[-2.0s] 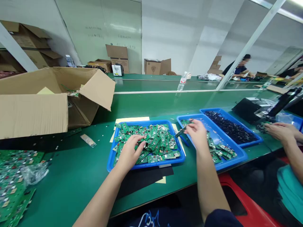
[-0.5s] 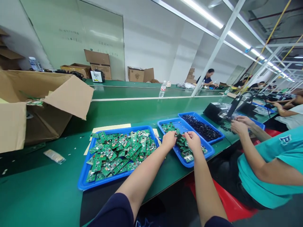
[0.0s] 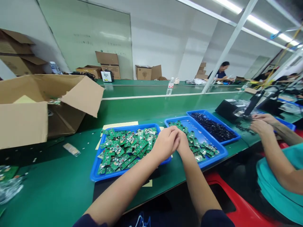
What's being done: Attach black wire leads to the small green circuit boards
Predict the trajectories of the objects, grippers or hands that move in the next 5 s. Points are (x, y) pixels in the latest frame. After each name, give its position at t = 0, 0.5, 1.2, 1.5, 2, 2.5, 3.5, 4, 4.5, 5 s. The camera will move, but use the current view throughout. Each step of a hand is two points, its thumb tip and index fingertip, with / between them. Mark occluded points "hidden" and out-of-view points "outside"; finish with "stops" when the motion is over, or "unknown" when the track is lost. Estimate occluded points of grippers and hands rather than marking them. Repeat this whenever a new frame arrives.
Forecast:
small green circuit board: hidden hidden hidden hidden (140, 152) (133, 151) (134, 150) (135, 149) (135, 149) (124, 142)
short black wire lead: hidden hidden (150, 137) (151, 136) (149, 135) (147, 137) (136, 148) (137, 148) (137, 145) (126, 138)
left hand: (178, 140)/(180, 134) (148, 150)/(151, 142) (147, 150)/(148, 145) (150, 148)/(149, 145) (143, 142)/(141, 146) (135, 143)/(135, 146) (139, 147)/(138, 153) (138, 146)/(138, 154) (135, 144)/(135, 154) (125, 140)/(131, 146)
right hand: (170, 132)/(169, 134) (139, 136)/(138, 137) (152, 130)/(151, 126) (154, 130)/(153, 124) (149, 134)/(147, 126) (148, 136)/(149, 124) (140, 149)/(133, 135) (140, 147)/(132, 137) (142, 143)/(138, 144) (172, 127)/(168, 126)

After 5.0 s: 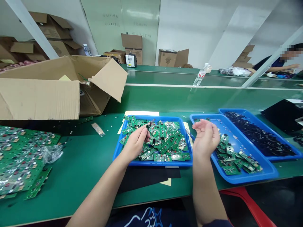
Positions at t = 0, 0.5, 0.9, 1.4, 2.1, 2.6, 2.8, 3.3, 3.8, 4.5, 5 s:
small green circuit board: (146, 131) (155, 136) (154, 136) (154, 136) (152, 145) (151, 148) (153, 145) (151, 142) (156, 136) (154, 145) (156, 135)
short black wire lead: (148, 127) (164, 127) (168, 130) (169, 135) (162, 150) (171, 156) (161, 145) (158, 137) (160, 135) (162, 131) (157, 131)
left hand: (148, 129)/(152, 136) (157, 140)/(162, 130) (156, 139)/(161, 129) (156, 138)/(159, 130) (153, 141)/(161, 137) (156, 141)/(160, 132) (157, 143)/(159, 135) (153, 136)/(155, 129) (158, 141)/(157, 132) (158, 139)/(162, 141) (157, 136)/(156, 129)
right hand: (207, 124)/(201, 121) (165, 135)/(163, 136) (164, 139)/(159, 134) (164, 138)/(157, 135) (160, 146)/(158, 154) (159, 142)/(160, 150) (158, 139)/(160, 146) (161, 136)/(161, 140) (158, 137)/(160, 142) (166, 134)/(160, 131) (159, 136)/(158, 138)

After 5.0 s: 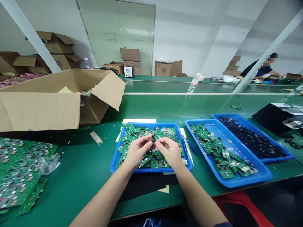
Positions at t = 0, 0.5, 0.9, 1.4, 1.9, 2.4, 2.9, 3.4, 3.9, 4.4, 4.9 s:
small green circuit board: (153, 141) (152, 151) (150, 152) (149, 152) (147, 156) (148, 156) (155, 146) (137, 137) (158, 145) (182, 140) hidden
short black wire lead: (154, 138) (157, 141) (159, 136) (162, 136) (171, 155) (171, 149) (167, 147) (137, 128) hidden hidden hidden
left hand: (154, 143)/(153, 136) (157, 148)/(160, 145) (154, 147)/(158, 138) (154, 147)/(159, 139) (148, 148)/(156, 143) (150, 147)/(158, 140) (154, 147)/(162, 140) (142, 134)/(147, 132) (159, 147)/(162, 144) (149, 142)/(150, 138) (140, 149)/(136, 143)
right hand: (156, 142)/(155, 145) (161, 139)/(158, 139) (164, 138)/(162, 140) (162, 142)/(161, 146) (162, 138)/(156, 150) (157, 147)/(159, 156) (157, 145)/(164, 152) (151, 151)/(156, 157) (161, 141)/(164, 132) (185, 134)/(187, 127) (208, 134)/(211, 127)

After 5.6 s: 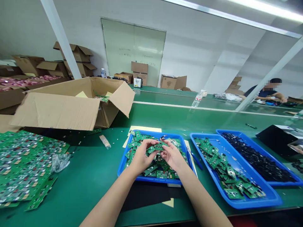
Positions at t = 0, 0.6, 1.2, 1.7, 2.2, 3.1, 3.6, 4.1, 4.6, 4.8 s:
small green circuit board: (154, 149) (147, 142) (155, 149) (156, 149) (157, 152) (159, 155) stops
short black wire lead: (163, 138) (169, 141) (163, 151) (162, 151) (162, 151) (160, 153) (161, 154) (162, 151) stops
left hand: (158, 152)/(156, 146) (149, 138)/(153, 140) (163, 151)/(159, 151) (163, 153)/(157, 155) (166, 155)/(159, 156) (160, 155)/(161, 160) (160, 154)/(161, 162) (160, 150)/(160, 162) (159, 146)/(160, 156) (161, 148)/(159, 158)
right hand: (162, 145)/(162, 142) (167, 145)/(166, 144) (165, 152)/(158, 150) (165, 153)/(160, 141) (164, 152)/(163, 152) (163, 155)/(161, 157) (162, 154)/(160, 156) (163, 153)/(165, 145) (166, 151)/(161, 151) (168, 149)/(164, 151)

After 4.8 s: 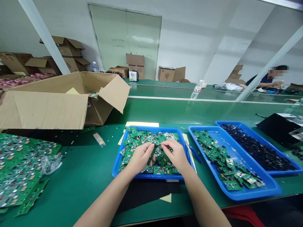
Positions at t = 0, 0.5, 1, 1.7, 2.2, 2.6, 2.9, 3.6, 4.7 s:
small green circuit board: (152, 153) (154, 150) (156, 149) (149, 163) (150, 162) (150, 162) (152, 160) (158, 155) (157, 147)
left hand: (155, 145)/(154, 155) (155, 146)/(158, 153) (158, 152)/(163, 144) (152, 147)/(157, 140) (159, 153)/(159, 145) (159, 149)/(161, 146) (161, 150)/(162, 152) (161, 157)/(162, 156) (155, 149)/(156, 143)
right hand: (163, 145)/(160, 147) (169, 142)/(171, 132) (161, 146)/(161, 148) (158, 151)/(158, 156) (159, 148)/(161, 152) (159, 147)/(161, 140) (162, 146)/(162, 139) (171, 146)/(171, 141) (165, 149)/(159, 144)

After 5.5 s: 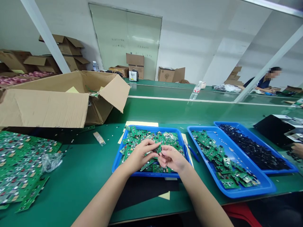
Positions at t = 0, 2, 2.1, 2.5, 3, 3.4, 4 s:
blue plastic tray full of circuit boards: (152, 151) (151, 148) (152, 148) (147, 149) (140, 149) stops
left hand: (157, 154)/(163, 144) (139, 170)/(139, 166) (135, 172)/(137, 167) (127, 173)/(129, 169) (120, 175)/(121, 170) (119, 176)/(121, 171) (108, 194)/(112, 182)

